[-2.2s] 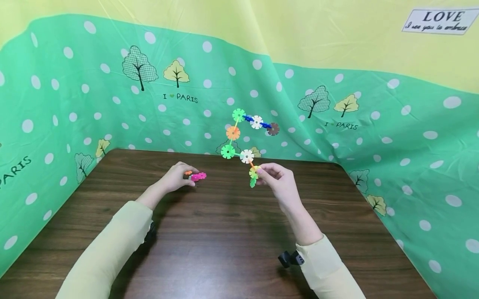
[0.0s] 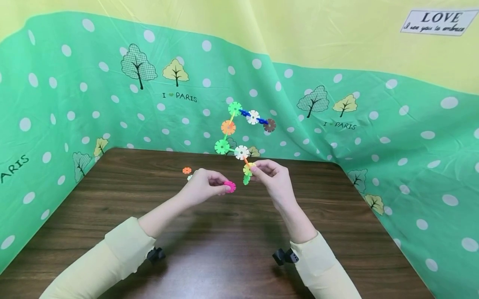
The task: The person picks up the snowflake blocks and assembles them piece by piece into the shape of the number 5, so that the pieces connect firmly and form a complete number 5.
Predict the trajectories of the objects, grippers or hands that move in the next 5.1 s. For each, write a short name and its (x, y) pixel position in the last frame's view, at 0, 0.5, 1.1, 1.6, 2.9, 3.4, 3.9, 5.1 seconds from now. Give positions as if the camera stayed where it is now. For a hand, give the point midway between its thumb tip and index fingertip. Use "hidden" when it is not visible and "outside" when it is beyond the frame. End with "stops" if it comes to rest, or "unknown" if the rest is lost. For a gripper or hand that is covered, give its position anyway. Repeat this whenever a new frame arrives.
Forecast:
multicolored snowflake block assembly: (242, 152) (241, 151) (241, 153) (240, 154) (243, 151) (244, 151) (247, 153) (260, 159)
pink snowflake block: (230, 187) (238, 189) (238, 188) (239, 190) (241, 184) (242, 185) (242, 185) (233, 187)
left hand: (238, 189) (247, 191) (247, 191) (247, 190) (248, 183) (249, 183) (251, 185) (243, 185)
right hand: (258, 167) (256, 168) (254, 171) (254, 174) (256, 170) (257, 170) (259, 172) (254, 185)

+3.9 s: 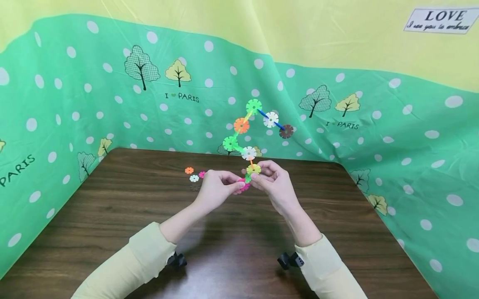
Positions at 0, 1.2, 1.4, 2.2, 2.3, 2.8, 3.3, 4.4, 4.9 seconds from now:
multicolored snowflake block assembly: (249, 153) (262, 159) (262, 174) (254, 207) (254, 207) (257, 206) (253, 200) (243, 201) (238, 211)
pink snowflake block: (244, 185) (235, 187) (237, 187) (221, 196) (221, 195) (221, 197) (224, 184) (233, 173) (235, 183)
left hand: (253, 184) (245, 185) (245, 187) (230, 196) (230, 196) (229, 197) (235, 184) (243, 170) (247, 185)
right hand: (261, 172) (256, 185) (256, 190) (288, 196) (288, 196) (284, 196) (275, 180) (249, 182) (251, 180)

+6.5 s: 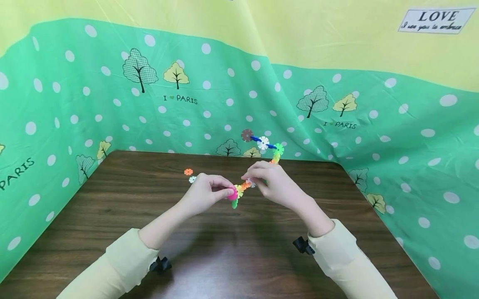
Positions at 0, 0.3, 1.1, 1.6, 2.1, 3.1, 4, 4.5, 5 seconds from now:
multicolored snowflake block assembly: (253, 178) (253, 174) (242, 174) (240, 175) (236, 165) (255, 151) (252, 152) (253, 156) (254, 156)
pink snowflake block: (233, 194) (231, 189) (242, 192) (240, 187) (234, 174) (237, 189) stops
left hand: (243, 194) (241, 189) (251, 191) (250, 186) (242, 173) (243, 185) (247, 188) stops

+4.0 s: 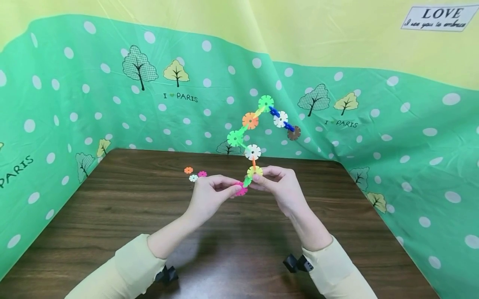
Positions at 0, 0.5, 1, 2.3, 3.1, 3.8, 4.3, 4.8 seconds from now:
multicolored snowflake block assembly: (253, 151) (254, 155) (254, 155) (244, 151) (242, 149) (241, 142) stops
pink snowflake block: (241, 189) (240, 191) (239, 192) (245, 190) (251, 183) (250, 176) stops
left hand: (248, 188) (246, 189) (246, 189) (252, 188) (218, 168) (203, 186) (201, 186) (221, 177)

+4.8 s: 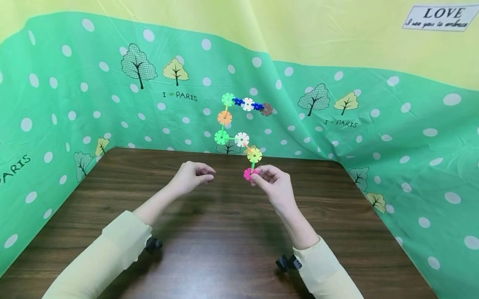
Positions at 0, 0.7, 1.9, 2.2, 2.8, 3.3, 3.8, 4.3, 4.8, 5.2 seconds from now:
multicolored snowflake block assembly: (242, 140) (240, 140) (242, 139) (239, 138) (243, 136) (249, 136) (254, 138) (252, 139) stops
brown snowflake block: (210, 178) (235, 182) (239, 177) (238, 177) (239, 178) (246, 176) (252, 177) stops
left hand: (220, 177) (245, 181) (247, 184) (245, 181) (246, 180) (238, 179) (213, 171) (202, 178) (200, 185) (200, 185)

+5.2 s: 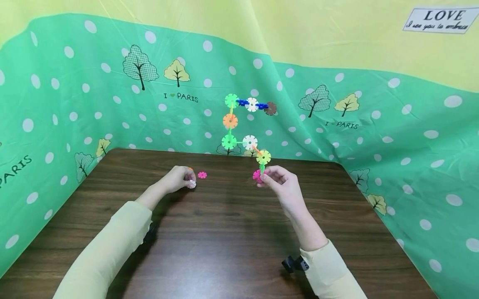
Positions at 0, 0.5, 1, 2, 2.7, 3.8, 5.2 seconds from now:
multicolored snowflake block assembly: (250, 142) (251, 143) (251, 140) (256, 138) (256, 139) (257, 142) (237, 154)
pink snowflake block: (258, 176) (258, 176) (257, 175) (255, 174) (254, 176) (255, 176) (251, 186)
brown snowflake block: (252, 179) (252, 179) (251, 179) (249, 178) (248, 180) (249, 179) (245, 193)
white snowflake block: (192, 184) (212, 179) (230, 181) (238, 182) (237, 184) (237, 185) (235, 197)
left hand: (201, 186) (218, 179) (235, 182) (246, 180) (246, 181) (247, 182) (243, 196)
right hand: (268, 175) (269, 175) (267, 176) (267, 175) (266, 178) (264, 180) (249, 200)

